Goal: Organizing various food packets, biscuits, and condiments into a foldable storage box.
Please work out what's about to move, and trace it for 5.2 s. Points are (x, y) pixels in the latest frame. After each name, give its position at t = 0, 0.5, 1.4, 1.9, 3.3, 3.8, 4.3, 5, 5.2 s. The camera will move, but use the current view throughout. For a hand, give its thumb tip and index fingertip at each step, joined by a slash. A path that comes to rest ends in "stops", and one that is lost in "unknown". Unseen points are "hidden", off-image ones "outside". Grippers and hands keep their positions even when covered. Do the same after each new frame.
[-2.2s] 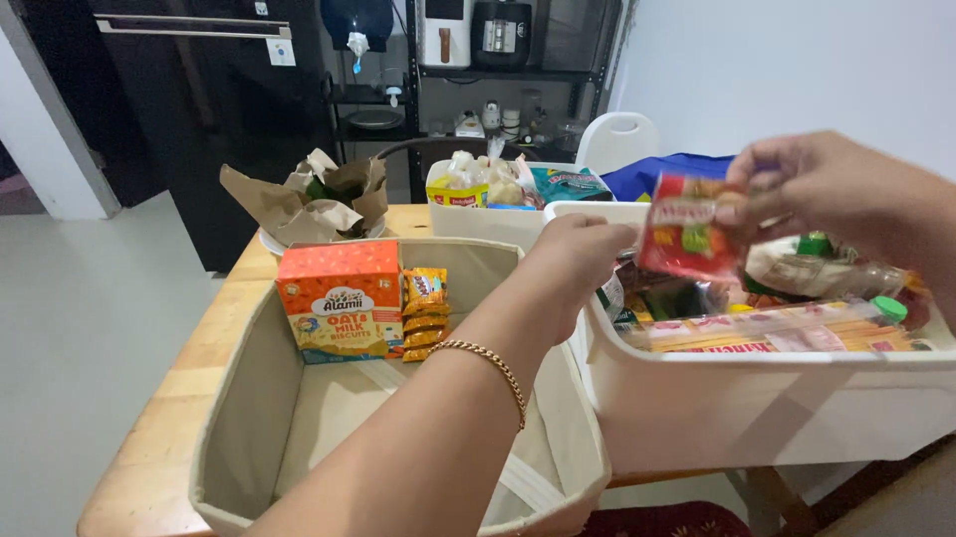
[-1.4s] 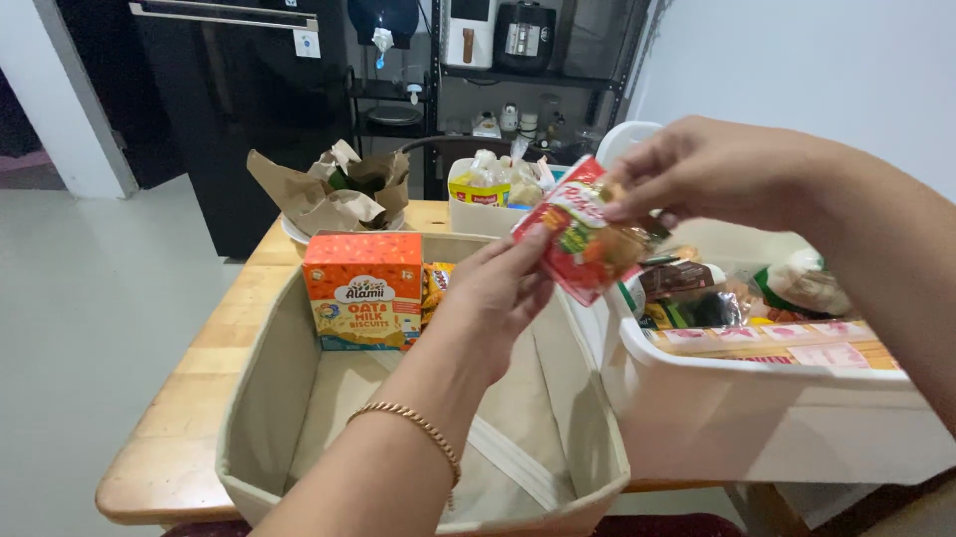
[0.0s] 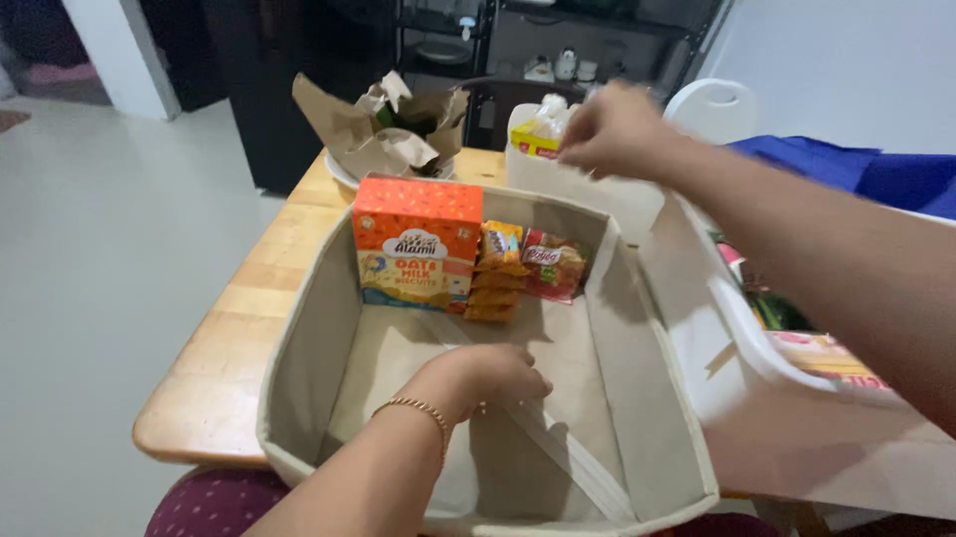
red Royco seasoning sachet: (551, 265) (545, 255) (604, 297) stops
pink, brown and white pouch: hidden (740, 263) (828, 191) (820, 192) (417, 328) (399, 305) (408, 313) stops
small dark green sachet: hidden hidden (923, 222) (887, 242) (599, 270) (592, 277) (648, 121) hidden hidden
left hand: (545, 393)/(531, 376) (564, 306)/(555, 292) (841, 137)/(786, 158) (813, 233)/(796, 205) (378, 331)/(421, 325) (417, 353)/(417, 342) (462, 480)/(452, 441) (452, 486)/(436, 444) (452, 484)/(435, 444)
right hand: (566, 161)/(565, 155) (755, 297)/(698, 232) (884, 175)/(857, 174) (884, 212)/(858, 201) (623, 252)/(617, 233) (615, 261)/(609, 244) (686, 99)/(690, 100) (758, 110)/(746, 123) (760, 184)/(735, 177)

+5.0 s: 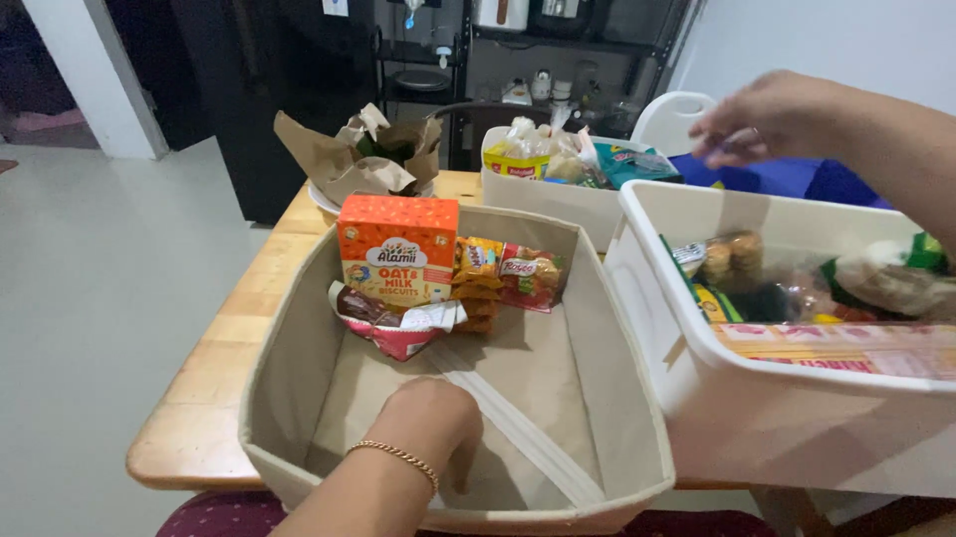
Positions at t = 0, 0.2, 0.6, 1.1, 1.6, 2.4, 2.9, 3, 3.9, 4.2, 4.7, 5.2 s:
white and green Desaku coriander packet: (677, 268) (677, 268) (677, 268) (676, 249) (806, 209) (739, 220) (595, 209) (499, 225) (417, 260) (420, 266) (427, 273) (433, 277)
left hand: (450, 485)/(433, 449) (449, 483)/(432, 449) (519, 404)/(515, 381) (675, 257)/(663, 208) (752, 239)/(672, 161) (717, 231)/(699, 242) (561, 219)/(569, 222) (480, 249)/(494, 244) (368, 264)/(362, 255) (387, 260)/(384, 239) (417, 264)/(415, 237) (425, 271)/(439, 241)
right hand: (704, 120)/(696, 132) (709, 186)/(688, 181) (784, 230)/(766, 220) (691, 251)/(680, 278) (884, 112)/(855, 129) (764, 191)/(749, 192) (671, 191)/(641, 198) (665, 193)/(638, 205) (603, 289)/(618, 287) stops

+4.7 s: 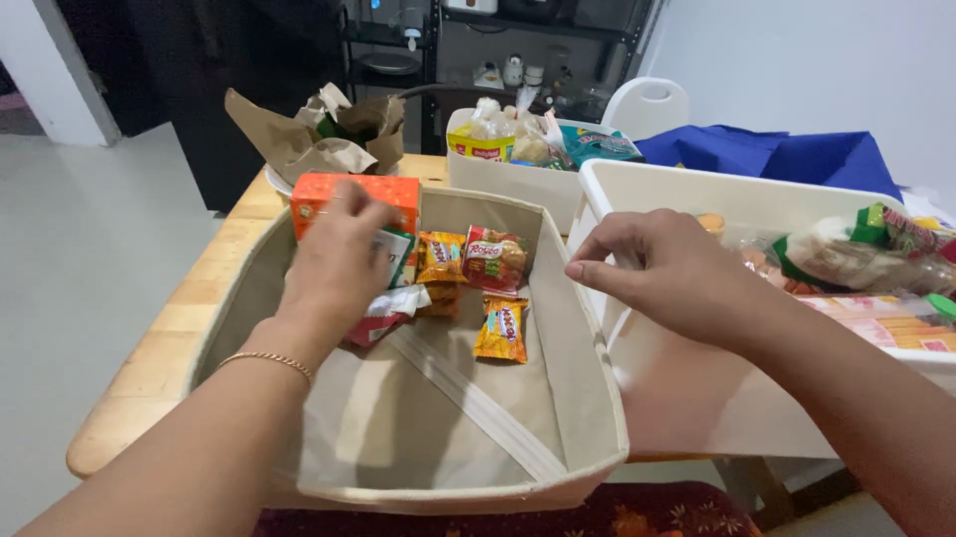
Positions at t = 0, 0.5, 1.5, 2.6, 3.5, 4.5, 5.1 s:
white and green Desaku coriander packet: (388, 257) (394, 261) (343, 265) stops
clear pack of round biscuits: (711, 225) (711, 225) (711, 225) (691, 233) (703, 178) (325, 331) (313, 351)
small orange snack packet: (502, 330) (502, 330) (498, 306) (472, 327) stops
left hand: (379, 248)/(377, 220) (388, 256)/(403, 224) (497, 360)/(512, 335) (565, 239)/(579, 175) (671, 164)/(650, 175) (339, 332)/(349, 317) (339, 322)/(343, 321)
right hand: (573, 273)/(582, 269) (569, 275)/(583, 273) (571, 279)/(584, 276) (703, 241)/(679, 215) (716, 155)/(680, 150) (350, 318)/(369, 300) (375, 254)/(361, 233)

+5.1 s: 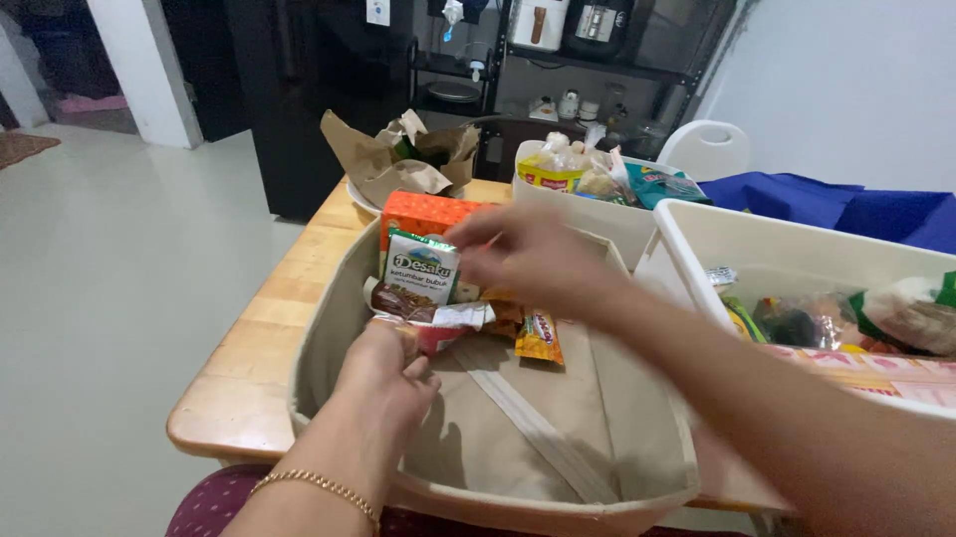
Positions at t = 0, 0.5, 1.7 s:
white and blue packet with rubber band: (721, 276) (701, 275) (743, 249)
left hand: (410, 325)/(413, 324) (492, 348)/(481, 343) (706, 250)/(693, 257)
right hand: (466, 265)/(453, 246) (686, 297)/(677, 270) (779, 225)/(751, 247)

